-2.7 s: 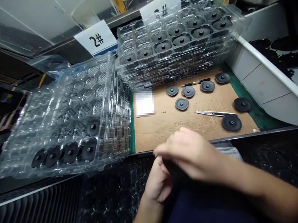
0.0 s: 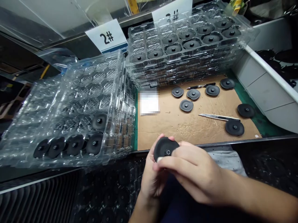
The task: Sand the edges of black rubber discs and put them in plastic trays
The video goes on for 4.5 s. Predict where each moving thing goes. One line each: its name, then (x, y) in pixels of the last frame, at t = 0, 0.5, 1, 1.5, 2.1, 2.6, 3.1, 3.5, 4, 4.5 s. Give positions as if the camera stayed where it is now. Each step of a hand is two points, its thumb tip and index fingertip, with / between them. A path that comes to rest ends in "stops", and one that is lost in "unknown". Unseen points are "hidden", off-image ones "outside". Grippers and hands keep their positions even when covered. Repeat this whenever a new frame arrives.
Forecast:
black rubber disc: (166, 151) (166, 156) (173, 156) (174, 157) (164, 162) (163, 153) (174, 164) (181, 178) (180, 161) (162, 152)
cream triangular sanding sponge: (161, 160) (182, 131) (198, 135) (167, 145) (173, 129) (176, 127) stops
left hand: (165, 157)/(165, 136) (152, 162)/(165, 140) (161, 162)/(172, 140) (162, 162)/(173, 144) (145, 161)/(165, 147) (158, 160)/(156, 138) (185, 180)/(152, 145) (195, 205)/(168, 141) (192, 183)/(170, 136) (146, 150)/(154, 160)
right hand: (174, 168)/(160, 162) (186, 132)/(178, 127) (197, 141)/(188, 133) (178, 146)/(168, 147) (175, 130)/(171, 125) (186, 146)/(181, 143) (186, 166)/(177, 157) (191, 188)/(184, 180) (195, 167)/(192, 166) (189, 156)/(183, 162)

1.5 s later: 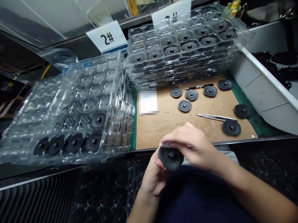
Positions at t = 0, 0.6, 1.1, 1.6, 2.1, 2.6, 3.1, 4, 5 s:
black rubber disc: (171, 156) (161, 160) (161, 151) (171, 162) (177, 175) (177, 160) (159, 151) (81, 121) (81, 121)
cream triangular sanding sponge: (164, 144) (172, 129) (174, 127) stops
left hand: (159, 160)/(170, 144) (143, 159)/(162, 146) (155, 158)/(154, 138) (181, 178)/(150, 143) (189, 202)/(165, 140) (187, 182)/(167, 136) (144, 148)/(151, 159) (140, 144)/(142, 129) (164, 133)/(166, 124)
right hand: (175, 145)/(165, 145) (174, 130)/(170, 125) (184, 146)/(178, 143) (182, 164)/(173, 156) (185, 185)/(179, 177) (191, 166)/(188, 165) (186, 156)/(180, 162) (209, 128)/(199, 128) (263, 69)/(268, 66)

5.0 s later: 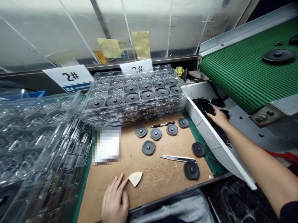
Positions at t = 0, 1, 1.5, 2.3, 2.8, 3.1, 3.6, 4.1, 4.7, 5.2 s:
cream triangular sanding sponge: (136, 179) (136, 179) (136, 179) (138, 219) outside outside outside outside (142, 184) (142, 184)
black rubber disc: (210, 111) (222, 131) outside outside outside outside outside outside outside outside
left hand: (126, 192)/(129, 178) (117, 197)/(120, 184) outside outside outside outside outside outside outside (135, 221)/outside
right hand: (209, 113)/(211, 110) (220, 140)/(226, 124) outside (137, 220)/(135, 208) outside outside outside outside outside/(149, 210) outside

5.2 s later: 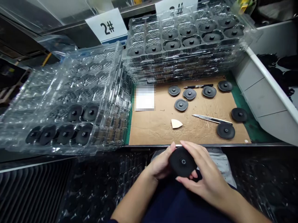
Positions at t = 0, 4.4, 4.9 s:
black rubber disc: (183, 162) hidden (205, 119)

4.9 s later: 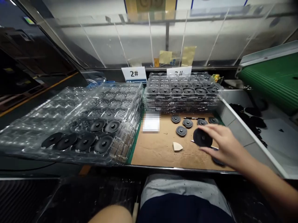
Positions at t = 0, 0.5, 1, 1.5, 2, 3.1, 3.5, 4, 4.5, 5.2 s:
cream triangular sanding sponge: (177, 147) (177, 147) (177, 147) (177, 155) (172, 146) (187, 166) (192, 173) (183, 166) (169, 158) (187, 147)
black rubber disc: (203, 138) (181, 155) (172, 144) (164, 147) (176, 154) (184, 157) (181, 154) (183, 162) (177, 159) (173, 152)
right hand: (202, 147)/(200, 127) (181, 168)/(180, 146) (181, 149)/(180, 137) (178, 152)/(173, 150) (179, 154)/(171, 147) (187, 149)/(178, 145) (188, 169)/(182, 166) (190, 159)/(179, 156) (182, 154)/(172, 155) (187, 149)/(181, 143)

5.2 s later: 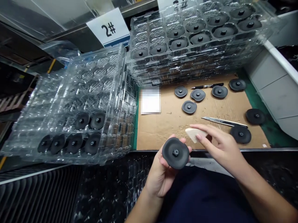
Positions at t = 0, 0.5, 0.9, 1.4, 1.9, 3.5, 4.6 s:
cream triangular sanding sponge: (195, 134) (181, 139) (166, 145) (187, 147) (171, 169) (169, 167) (195, 172)
black rubber disc: (176, 153) (179, 166) (177, 161) (170, 153) (168, 153) hidden (168, 158)
left hand: (166, 159)/(175, 140) (179, 158)/(180, 149) (178, 160)/(180, 149) (159, 159)/(169, 138) (170, 161)/(168, 138) unknown
right hand: (195, 140)/(188, 131) (181, 161)/(165, 160) (175, 155)/(161, 152) (189, 143)/(184, 139) (172, 169)/(159, 163) (188, 166)/(172, 164) (198, 166)/(188, 159)

